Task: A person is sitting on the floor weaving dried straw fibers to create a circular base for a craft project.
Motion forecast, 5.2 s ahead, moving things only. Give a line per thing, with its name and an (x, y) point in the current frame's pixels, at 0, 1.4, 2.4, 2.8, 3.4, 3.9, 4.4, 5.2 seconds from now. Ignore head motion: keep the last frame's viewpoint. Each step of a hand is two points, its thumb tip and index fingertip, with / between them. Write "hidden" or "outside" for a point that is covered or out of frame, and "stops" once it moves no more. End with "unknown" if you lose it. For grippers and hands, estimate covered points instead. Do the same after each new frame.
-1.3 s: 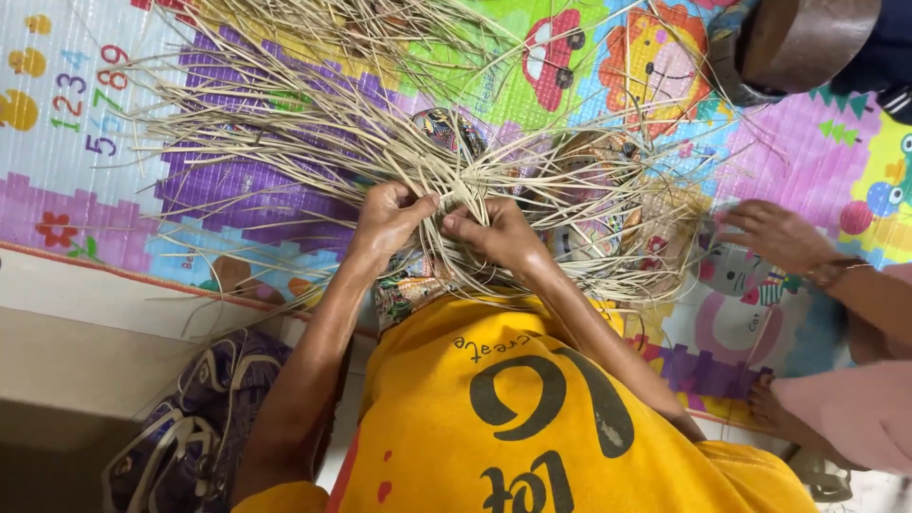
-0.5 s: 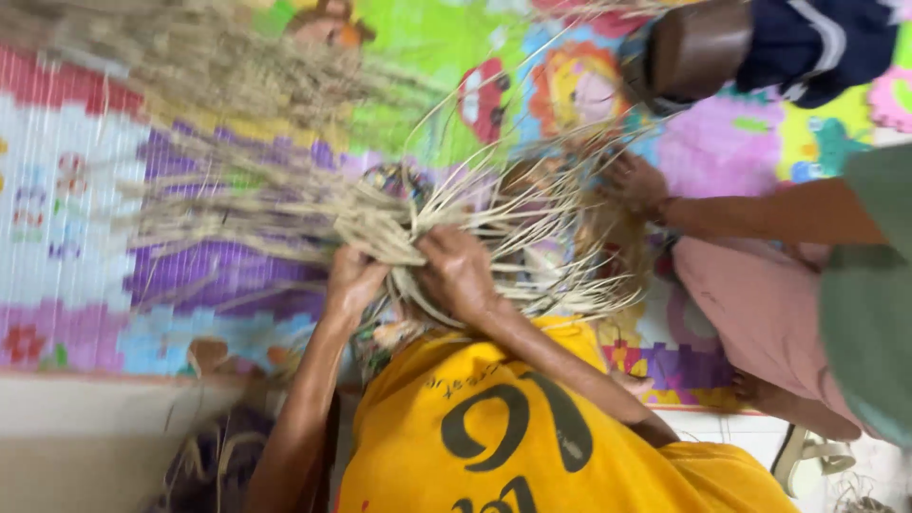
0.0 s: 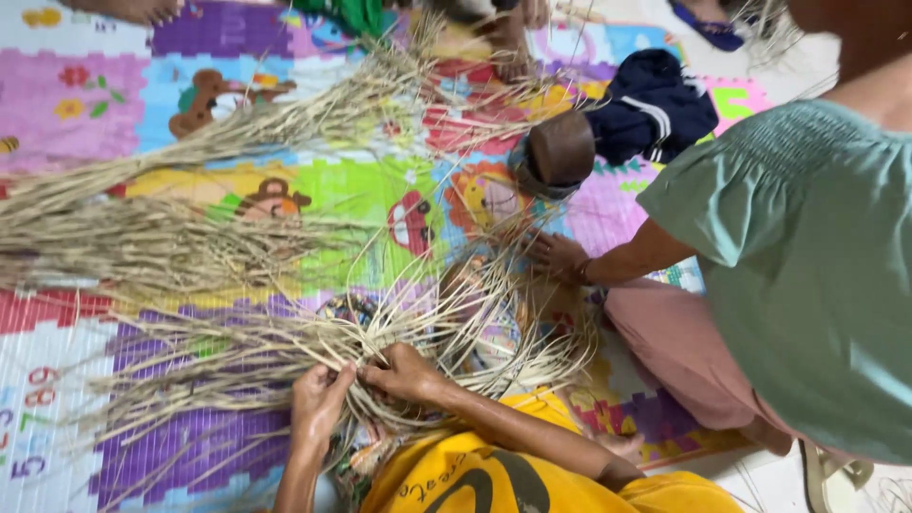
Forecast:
right hand: (366, 373)/(375, 383) (355, 358)/(351, 353) (362, 388)/(372, 398) (341, 358)/(353, 358) (357, 372)/(368, 364) (371, 363)/(381, 357) (335, 343)/(347, 347) (375, 385)/(391, 386)

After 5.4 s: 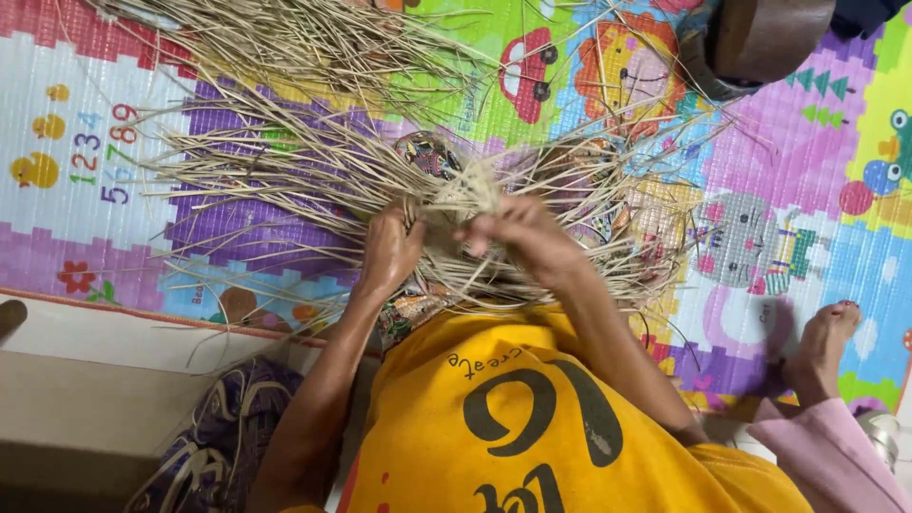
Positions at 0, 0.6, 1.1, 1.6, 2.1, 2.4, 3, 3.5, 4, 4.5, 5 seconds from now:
woven straw base with long loose fibers: (449, 221) (446, 219) (432, 222) (435, 220) (429, 213) (431, 215) (435, 232) (435, 221) (423, 224) stops
left hand: (424, 223)/(422, 224) (431, 210)/(414, 218) (286, 106)/(284, 114) (361, 212)/(354, 219) (389, 211)/(387, 209) (400, 214)/(399, 220) (419, 222)/(409, 210) (413, 217)/(406, 215) (398, 231)/(388, 225) (403, 229)/(388, 216) (373, 216)/(364, 213)
right hand: (481, 223)/(482, 231) (407, 294)/(440, 225) (460, 272)/(459, 253) (457, 261)/(448, 221) (456, 259)/(443, 238) (482, 312)/(487, 250) (428, 212)/(418, 206) (322, 341)/(306, 325) (438, 234)/(432, 206) (437, 240)/(428, 211) (441, 242)/(430, 210)

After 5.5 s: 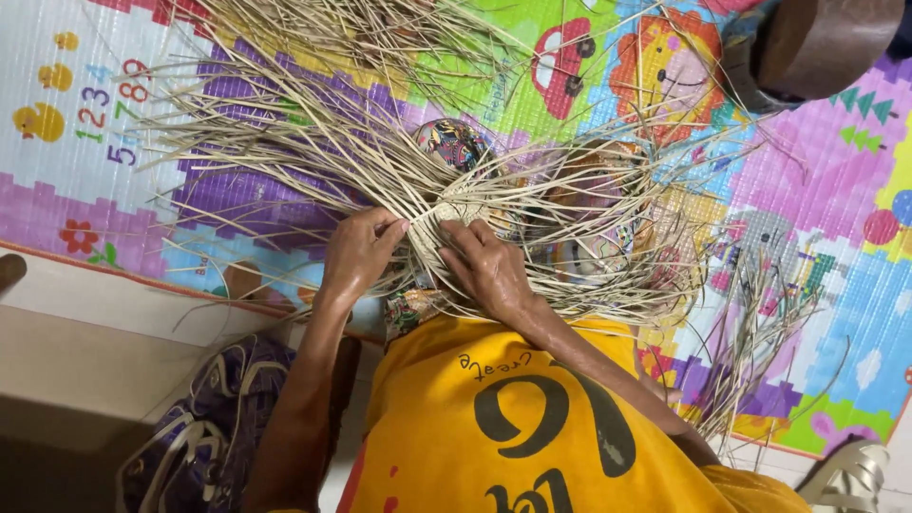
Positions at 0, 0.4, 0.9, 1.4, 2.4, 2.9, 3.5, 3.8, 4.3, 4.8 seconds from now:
woven straw base with long loose fibers: (446, 224) (446, 228) (451, 244) (453, 234) (443, 232) (447, 224) (440, 222) (442, 229) (437, 224) (447, 222)
left hand: (401, 224)/(398, 235) (405, 230)/(400, 239) (410, 235)/(411, 239) (418, 237)/(417, 242) (428, 230)/(430, 225) (426, 231)/(426, 223) (424, 219)/(427, 213) (428, 214)/(420, 221) (420, 217)/(418, 215) (426, 218)/(425, 223)
right hand: (442, 253)/(443, 226) (437, 209)/(435, 182) (446, 226)/(458, 226) (453, 220)/(463, 210) (435, 244)/(434, 245) (441, 246)/(444, 247) (430, 229)/(429, 225) (412, 187)/(412, 192) (420, 221)/(430, 217) (439, 251)/(443, 256)

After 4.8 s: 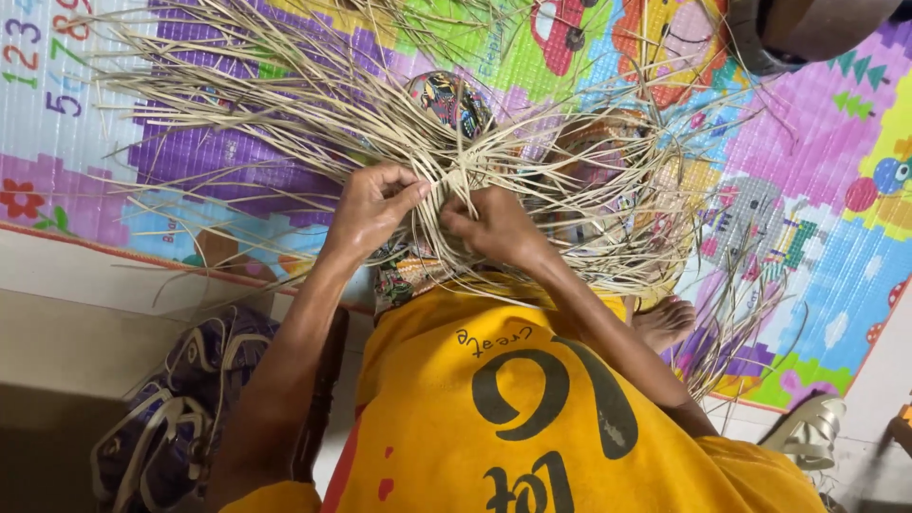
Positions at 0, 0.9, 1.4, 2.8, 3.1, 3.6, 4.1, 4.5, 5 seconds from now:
left hand: (428, 188)/(427, 194) (434, 189)/(435, 189) (433, 180)/(429, 184) (440, 197)/(437, 208) (438, 193)/(433, 195) (438, 184)/(439, 186) (443, 191)/(440, 203) (443, 190)/(439, 189) (439, 171)/(439, 180)
right hand: (442, 224)/(446, 229) (433, 164)/(440, 173) (437, 193)/(446, 182) (452, 215)/(455, 218) (442, 170)/(449, 182) (439, 201)/(448, 193) (462, 207)/(476, 200) (454, 161)/(450, 165) (455, 192)/(461, 186)

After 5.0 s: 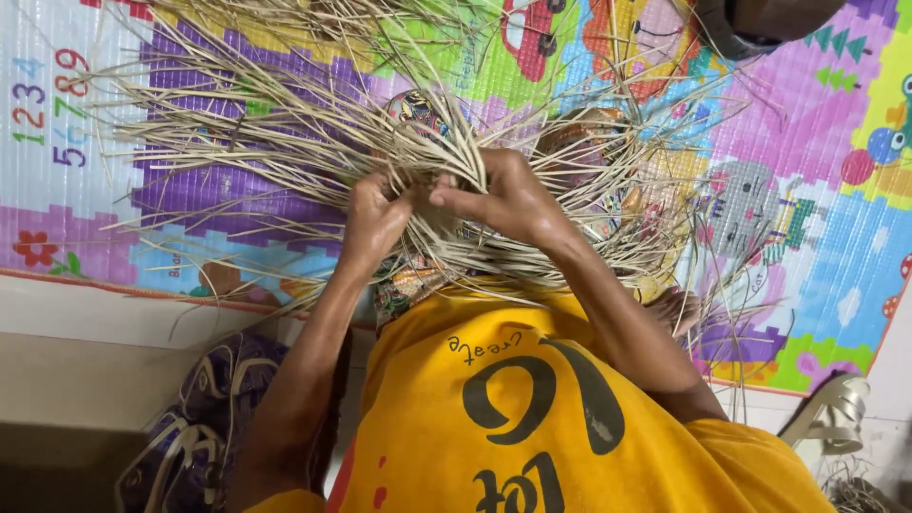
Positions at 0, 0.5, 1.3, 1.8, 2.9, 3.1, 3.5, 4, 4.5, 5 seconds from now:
woven straw base with long loose fibers: (439, 207) (451, 204) (464, 204) (455, 205) (454, 210) (450, 212) (449, 209) (435, 191) (446, 183) (452, 182)
left hand: (427, 180)/(428, 189) (430, 196)/(414, 220) (431, 205)/(427, 204) (435, 203)/(418, 204) (426, 190)/(418, 196) (418, 191)/(413, 201) (438, 196)/(415, 196) (156, 59)/(175, 82) (405, 182)/(395, 169) (413, 184)/(411, 186)
right hand: (441, 200)/(448, 193) (450, 214)/(451, 218) (458, 157)/(468, 153) (447, 195)/(458, 183) (592, 173)/(578, 189) outside (421, 283)/(454, 214) (444, 244)/(451, 236) (431, 243)/(439, 234) (491, 280)/(504, 240)

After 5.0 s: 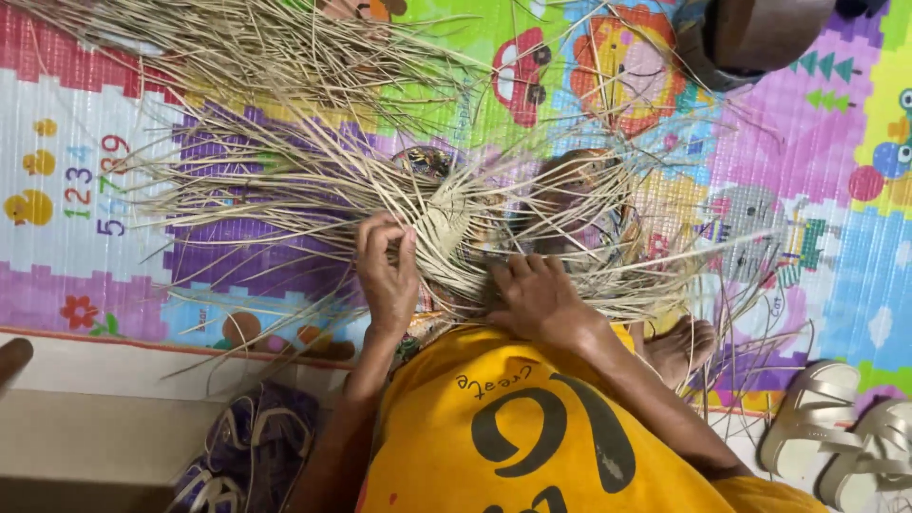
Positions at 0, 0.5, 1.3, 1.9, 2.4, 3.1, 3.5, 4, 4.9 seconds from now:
woven straw base with long loose fibers: (445, 224) (437, 237) (435, 244) (431, 243) (438, 248) (434, 259) (426, 257) (423, 262) (438, 264)
left hand: (407, 229)/(406, 232) (415, 215)/(406, 226) (431, 229)/(422, 223) (386, 272)/(382, 280) (406, 239)/(391, 232) (393, 263)/(395, 275) (392, 259)/(402, 265) (395, 261)/(407, 262) (416, 260)/(418, 268)
right hand: (492, 314)/(501, 274) (446, 249)/(432, 225) (421, 240)/(424, 234) (436, 245)/(426, 229) (435, 263)/(441, 264) (435, 271)/(438, 277) (414, 253)/(411, 247) (420, 275)/(415, 277) (420, 252)/(421, 255)

